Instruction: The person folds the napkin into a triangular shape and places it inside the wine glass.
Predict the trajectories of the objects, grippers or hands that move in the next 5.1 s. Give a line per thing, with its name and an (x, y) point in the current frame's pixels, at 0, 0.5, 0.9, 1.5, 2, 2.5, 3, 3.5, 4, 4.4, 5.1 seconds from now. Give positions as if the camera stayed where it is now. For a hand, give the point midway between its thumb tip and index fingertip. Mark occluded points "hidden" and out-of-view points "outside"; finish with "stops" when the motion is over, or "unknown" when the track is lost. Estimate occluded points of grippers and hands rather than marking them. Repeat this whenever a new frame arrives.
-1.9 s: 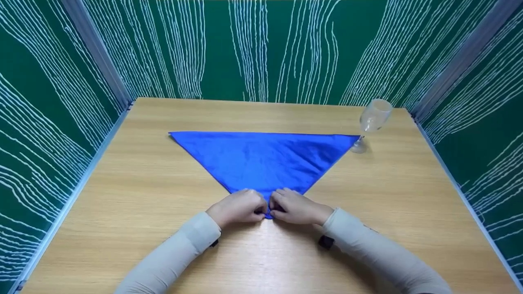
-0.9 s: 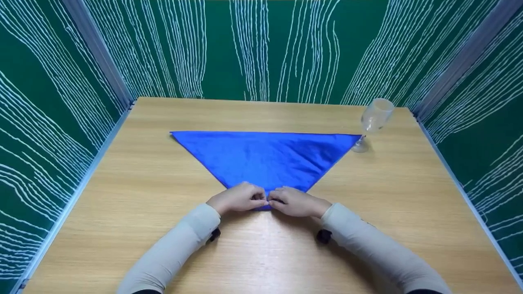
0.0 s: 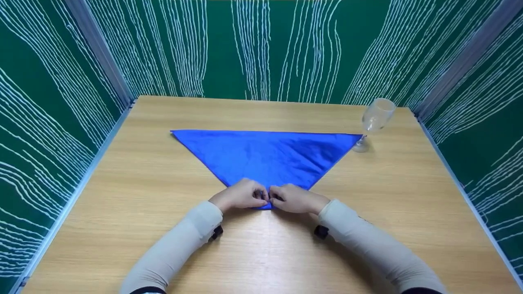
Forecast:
left hand: (277, 202) (276, 205) (275, 203) (275, 201) (274, 197) (271, 195) (270, 194) (269, 198) (269, 195) stops
right hand: (283, 198) (283, 198) (283, 198) (284, 202) (285, 198) (286, 195) (287, 191) stops

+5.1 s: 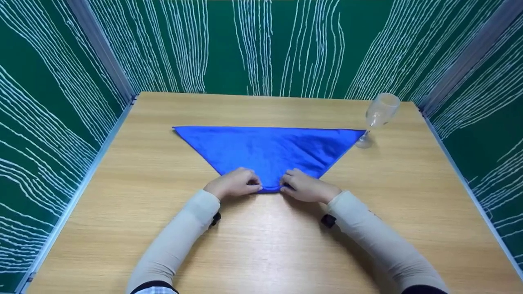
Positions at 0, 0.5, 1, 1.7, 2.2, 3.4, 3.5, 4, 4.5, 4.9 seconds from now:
left hand: (271, 188) (271, 182) (271, 182) (270, 186) (267, 192) (268, 182) (268, 182) (269, 181) (269, 177) (268, 176)
right hand: (292, 187) (292, 182) (293, 181) (293, 190) (293, 190) (294, 190) (294, 189) (294, 184) (294, 178) (294, 176)

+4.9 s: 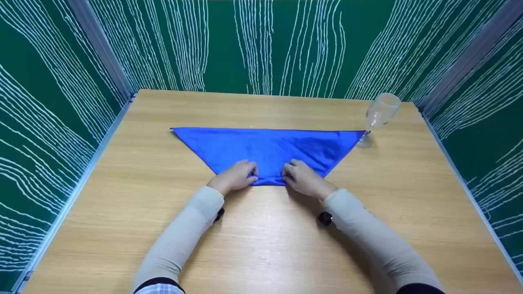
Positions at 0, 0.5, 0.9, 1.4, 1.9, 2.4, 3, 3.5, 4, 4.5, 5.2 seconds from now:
left hand: (267, 176) (268, 178) (267, 182) (267, 184) (266, 189) (263, 185) (267, 179) (266, 181) (266, 177) stops
right hand: (294, 176) (295, 179) (295, 182) (294, 187) (294, 187) (294, 187) (295, 185) (295, 187) (294, 182) (295, 176) (297, 177)

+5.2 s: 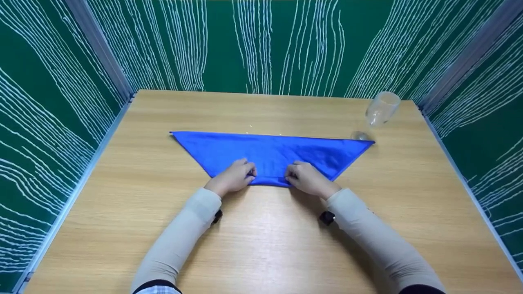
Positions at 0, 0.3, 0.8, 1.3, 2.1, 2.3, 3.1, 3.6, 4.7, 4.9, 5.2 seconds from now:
left hand: (265, 176) (266, 178) (268, 184) (267, 190) (267, 180) (267, 178) (268, 177) (267, 173) (267, 174) (268, 176) (269, 179)
right hand: (297, 177) (298, 179) (301, 183) (301, 184) (302, 183) (302, 183) (303, 185) (303, 177) (304, 177) (305, 179) (307, 182)

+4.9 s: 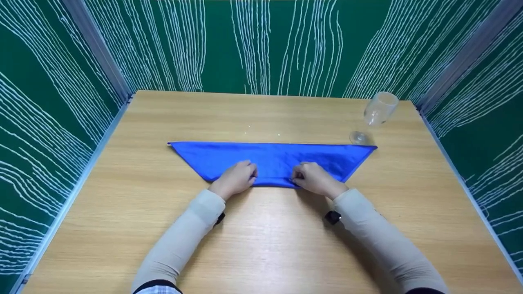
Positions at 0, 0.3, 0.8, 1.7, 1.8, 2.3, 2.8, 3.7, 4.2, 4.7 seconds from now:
left hand: (266, 176) (268, 179) (268, 182) (262, 189) (262, 187) (263, 182) (265, 179) (265, 178) (264, 176) (263, 174)

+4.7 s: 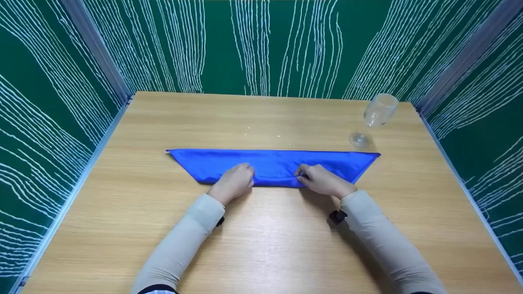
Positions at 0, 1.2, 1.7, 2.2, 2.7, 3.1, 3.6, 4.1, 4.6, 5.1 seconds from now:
left hand: (263, 176) (262, 174) (265, 180) (267, 182) (264, 188) (266, 182) (267, 182) (268, 181) (266, 175) (265, 173)
right hand: (307, 176) (311, 177) (314, 184) (316, 186) (316, 186) (319, 185) (316, 183) (316, 188) (316, 180) (315, 175)

